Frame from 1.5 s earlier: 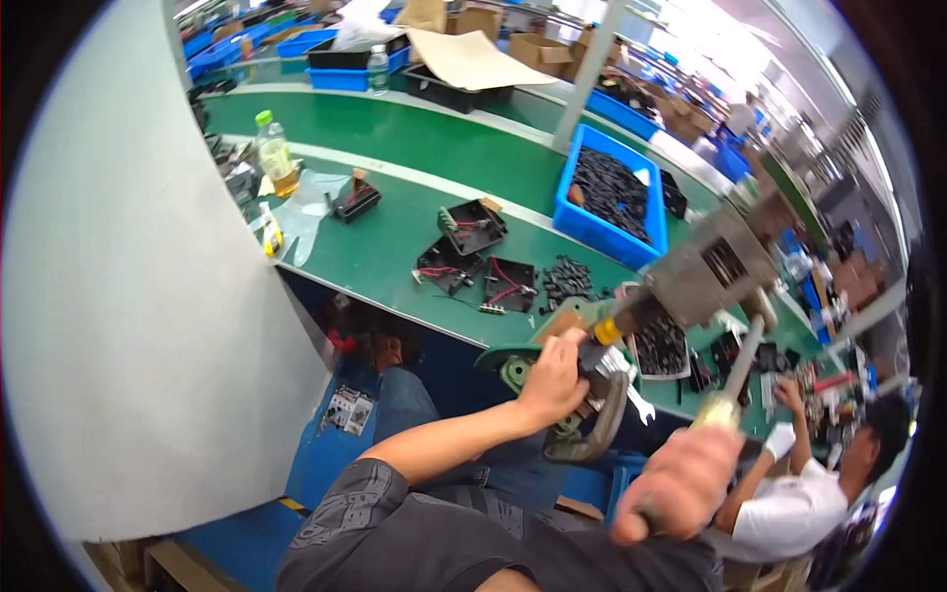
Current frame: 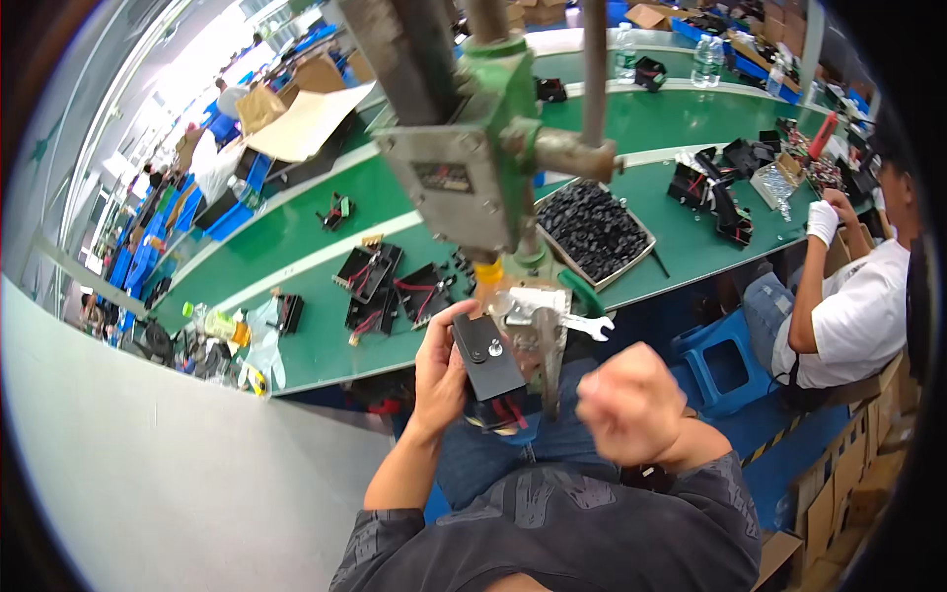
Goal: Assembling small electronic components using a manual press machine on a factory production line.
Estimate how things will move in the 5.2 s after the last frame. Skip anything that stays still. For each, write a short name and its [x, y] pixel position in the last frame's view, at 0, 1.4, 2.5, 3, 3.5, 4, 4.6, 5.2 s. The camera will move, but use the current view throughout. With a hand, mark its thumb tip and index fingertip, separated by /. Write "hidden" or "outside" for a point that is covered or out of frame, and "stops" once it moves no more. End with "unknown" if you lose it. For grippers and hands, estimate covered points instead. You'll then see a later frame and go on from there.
black plastic housing with wires: [490, 363] [479, 386] [504, 382] [497, 384] [500, 385] [464, 356] [434, 364] [421, 364]
small black knob: hidden hidden [579, 331] [542, 365] [538, 377] [480, 351] [419, 322] hidden
left hand: [477, 338]/[471, 300] [461, 363]/[459, 337] [492, 357]/[485, 324] [494, 369]/[482, 329] [496, 377]/[484, 344] [436, 338]/[425, 313] [427, 386]/[396, 333] [420, 379]/[402, 340]
right hand: [563, 394]/[568, 377] [581, 247]/[585, 235] [590, 315]/[574, 320] [541, 359]/[543, 355] [549, 370]/[544, 371] [518, 345]/[522, 320] [486, 397]/[465, 376] [493, 379]/[460, 352]

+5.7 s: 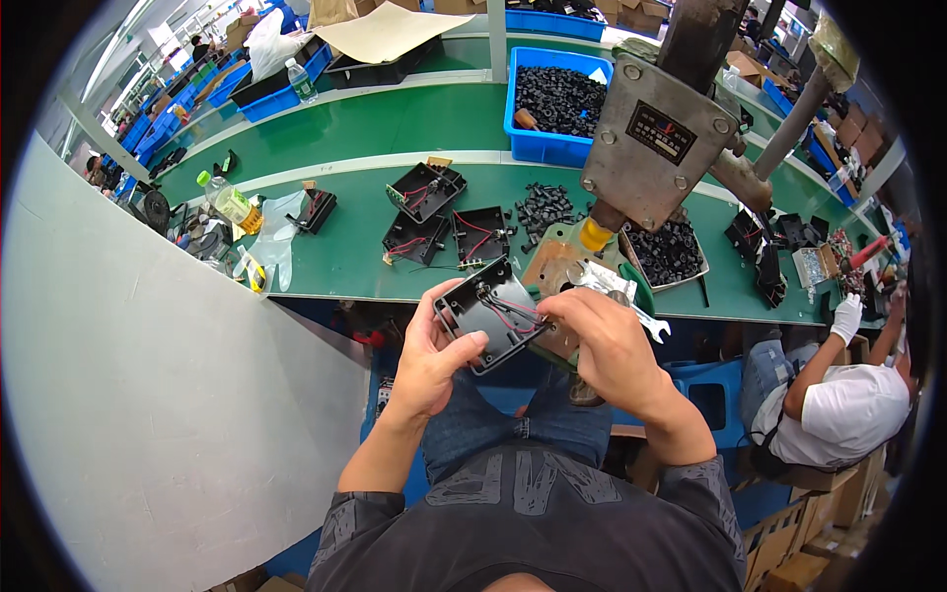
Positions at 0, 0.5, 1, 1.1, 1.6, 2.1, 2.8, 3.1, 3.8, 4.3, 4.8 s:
metal press lever with taped handle: [806, 107] [806, 107] [806, 107] [806, 107] [806, 107] [806, 107] [817, 201] [660, 329] [678, 296] [695, 303] [707, 317]
black plastic housing with wires: [491, 314] [477, 315] [504, 302] [516, 299] [571, 276] [564, 284] [538, 295] [532, 296] [528, 281] [527, 282] [539, 278]
small black knob: hidden hidden [460, 276] [470, 269] [574, 262] [586, 261] hidden hidden hidden hidden hidden
left hand: [482, 336]/[463, 281] [498, 332]/[469, 279] [492, 330]/[456, 284] [504, 322]/[466, 275] [564, 306]/[547, 250] [575, 311]/[562, 260] [584, 305]/[565, 261] [587, 307]/[568, 261] [585, 314]/[565, 268] [591, 313]/[571, 266] [597, 323]/[577, 271]
right hand: [575, 333]/[548, 303] [549, 331]/[536, 306] [503, 402]/[488, 370] [513, 402]/[503, 371] [616, 381]/[621, 367] [813, 242]/[841, 199] unknown

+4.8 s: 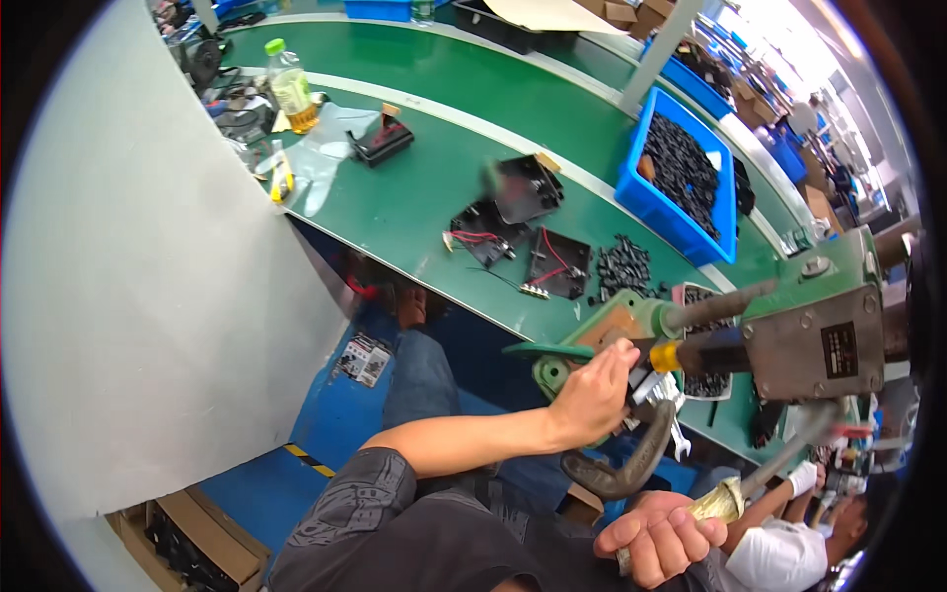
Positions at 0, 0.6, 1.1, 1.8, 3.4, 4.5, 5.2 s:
metal press lever with taped handle: [755, 481] hidden [892, 360] stops
black plastic housing with wires: [636, 374] [663, 385] [658, 349] [618, 316] [527, 78] stops
black plastic housing with wires: hidden hidden hidden hidden [535, 396] [575, 484] [559, 445]
left hand: [620, 403]/[632, 350] [603, 379]/[623, 334] [596, 356]/[597, 303] [562, 299]/[571, 260] [527, 379]/[549, 336] [574, 438]/[570, 427] [572, 386]/[571, 400]

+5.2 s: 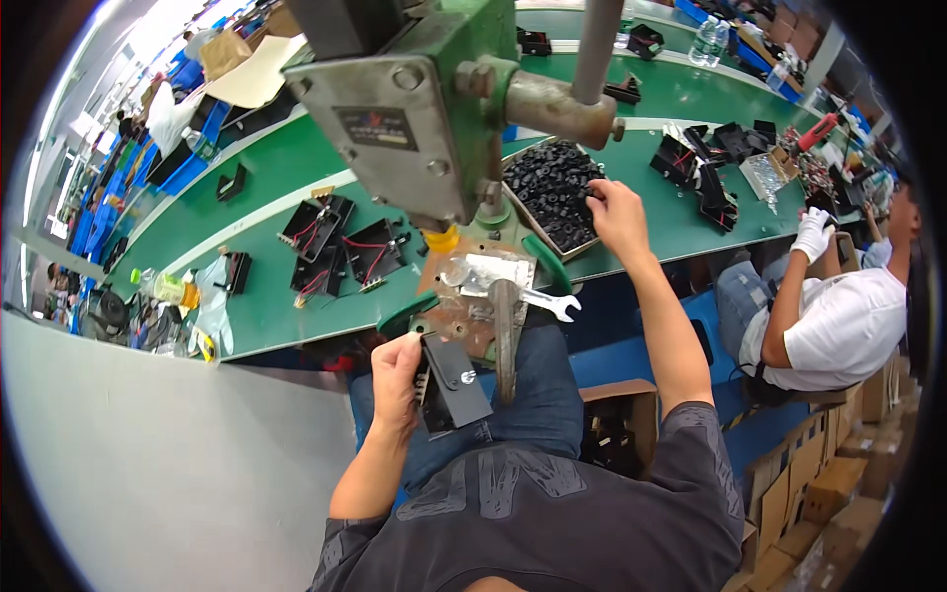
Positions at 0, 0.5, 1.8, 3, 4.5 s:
black plastic housing with wires: [450, 385] [420, 382] [477, 400] [457, 418] [416, 307]
small black knob: hidden hidden [555, 360] [507, 415] hidden
left hand: [410, 335]/[439, 342] [378, 341]/[404, 340] [445, 349]/[462, 338] [457, 426]/[445, 395] [396, 334]/[363, 295]
right hand: [590, 198]/[591, 184] [556, 167]/[567, 157] [569, 343]/[549, 346] [512, 405]/[516, 405] [441, 395]/[430, 346]

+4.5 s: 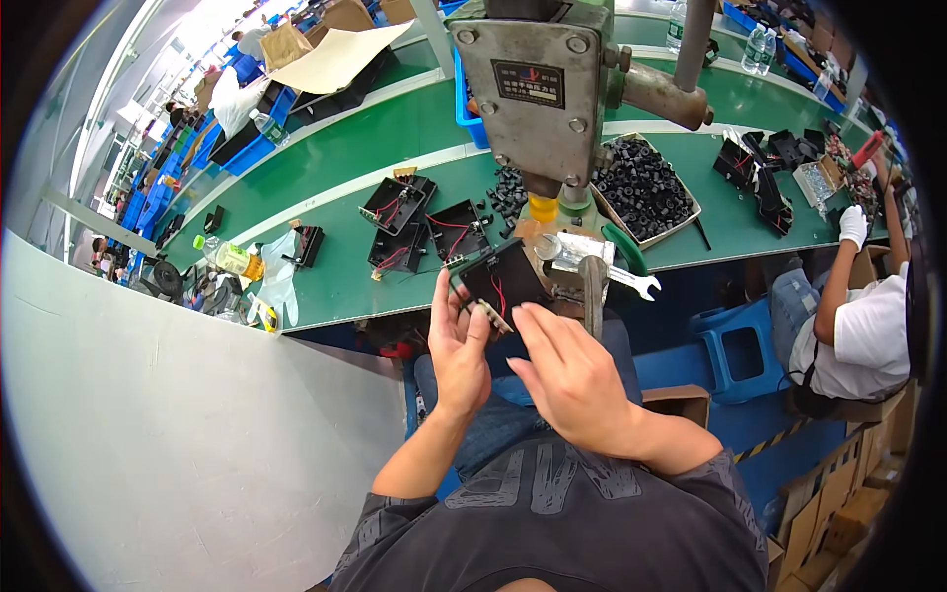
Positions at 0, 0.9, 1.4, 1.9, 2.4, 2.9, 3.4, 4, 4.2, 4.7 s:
metal press lever with taped handle: [697, 33] [697, 33] [697, 33] [697, 33] [697, 33] outside [678, 170] [648, 230] outside outside
black plastic housing with wires: [503, 283] [477, 286] [532, 254] [532, 252] [544, 255] [544, 256] [536, 261] [518, 264] [548, 252] [443, 224]
small black knob: hidden [453, 284] [541, 238] [543, 231] [547, 239] [558, 231] hidden hidden hidden [439, 216]
left hand: [483, 307]/[449, 269] [485, 317]/[459, 288] [549, 281]/[524, 236] [548, 273]/[525, 229] [553, 283]/[531, 238] [564, 281]/[537, 234] [574, 275]/[542, 232] [569, 281]/[536, 238] [569, 279]/[542, 235] [450, 260]/[425, 220]
right hand: [529, 365]/[527, 313] [511, 385]/[500, 343] [603, 363]/[600, 348] [682, 309]/[682, 294] [684, 300]/[686, 283] unknown

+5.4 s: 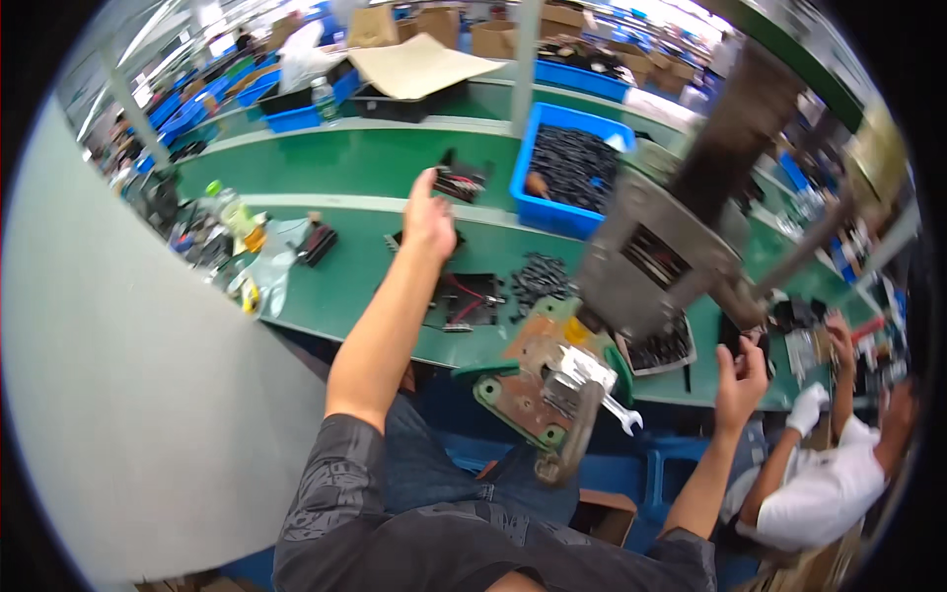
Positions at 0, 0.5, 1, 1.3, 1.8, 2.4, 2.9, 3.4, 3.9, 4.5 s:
black plastic housing with wires: [459, 181] [433, 201] stops
black plastic housing with wires: [743, 343] [586, 419] [503, 466] [516, 469] [512, 447] [477, 426] [484, 434] [524, 454] [530, 455] [535, 459]
small black knob: hidden hidden hidden hidden hidden hidden [667, 329] [606, 434] [580, 451] [570, 459]
left hand: [435, 182]/[445, 185] [555, 430]/[544, 363] [513, 431]/[522, 425] [515, 435]/[530, 425] [508, 422]/[506, 388] [488, 404]/[487, 372] [498, 410]/[490, 370] [535, 425]/[539, 391] [537, 429]/[543, 396] [531, 434]/[541, 399]
right hand: [722, 353]/[737, 340] [544, 484]/[562, 470] [534, 469]/[535, 449] [547, 465]/[544, 457] [655, 344]/[661, 333] [657, 326]/[664, 315] [670, 330]/[665, 322] [624, 421]/[604, 422] [597, 450]/[584, 434] [582, 452]/[576, 442]

